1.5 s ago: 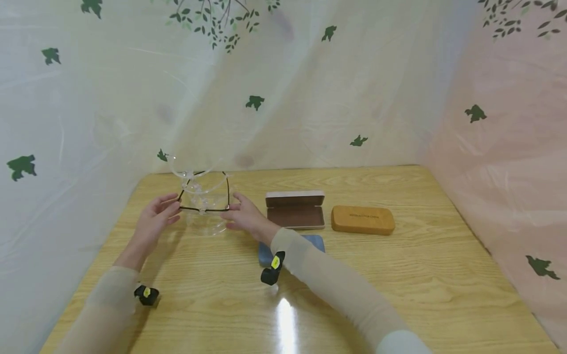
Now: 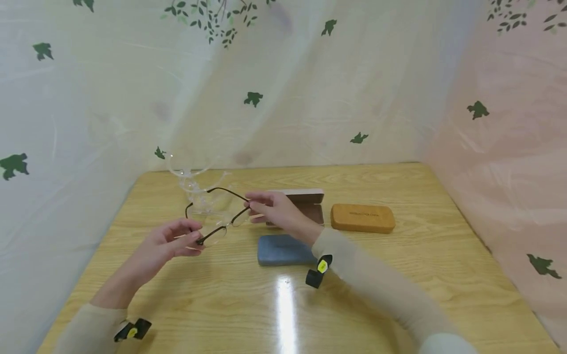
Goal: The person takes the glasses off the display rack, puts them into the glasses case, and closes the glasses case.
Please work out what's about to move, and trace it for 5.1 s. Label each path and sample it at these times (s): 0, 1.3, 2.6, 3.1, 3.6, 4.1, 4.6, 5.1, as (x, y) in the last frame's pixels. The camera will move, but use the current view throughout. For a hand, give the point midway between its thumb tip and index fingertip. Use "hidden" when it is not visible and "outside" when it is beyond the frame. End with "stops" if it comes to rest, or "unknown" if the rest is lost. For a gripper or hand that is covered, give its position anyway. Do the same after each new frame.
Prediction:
dark-framed glasses: (224, 222) (292, 230) (293, 226) stops
left hand: (201, 233) (266, 221) (271, 217) (274, 225) (277, 228) (276, 226) stops
right hand: (248, 201) (322, 213) (324, 214) (323, 212) (323, 212) (325, 214) (322, 213) (319, 218)

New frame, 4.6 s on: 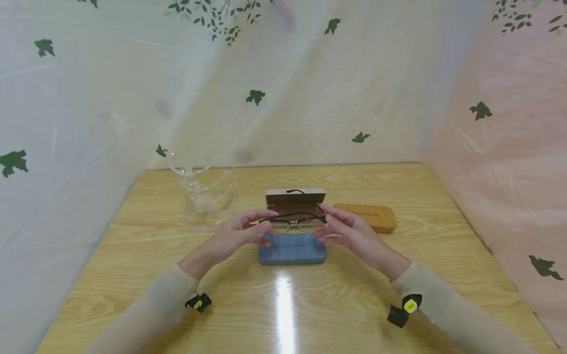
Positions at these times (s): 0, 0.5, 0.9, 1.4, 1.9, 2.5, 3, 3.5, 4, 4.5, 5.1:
dark-framed glasses: (293, 222) (292, 223) (293, 223) (294, 225) (295, 224) (295, 217) (291, 210) stops
left hand: (275, 221) (275, 222) (276, 222) (276, 222) (271, 222) (273, 221) (271, 208) (272, 210) (273, 211) (268, 202) (271, 190)
right hand: (324, 212) (321, 217) (321, 218) (320, 222) (320, 223) (318, 216) (317, 204) (322, 203) (321, 205) (326, 195) (322, 185)

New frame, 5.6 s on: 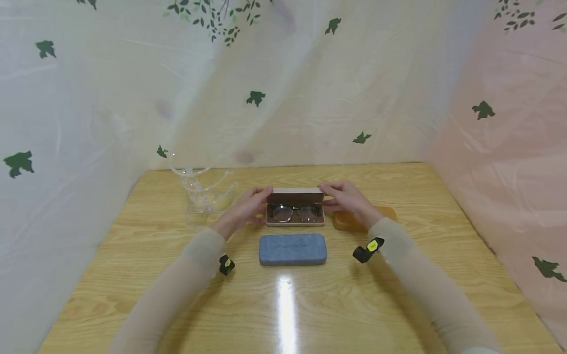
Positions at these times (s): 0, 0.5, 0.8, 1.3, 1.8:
left hand: (271, 189) (271, 192) (271, 194) (271, 200) (271, 205)
right hand: (321, 187) (319, 189) (318, 192) (317, 196) (316, 200)

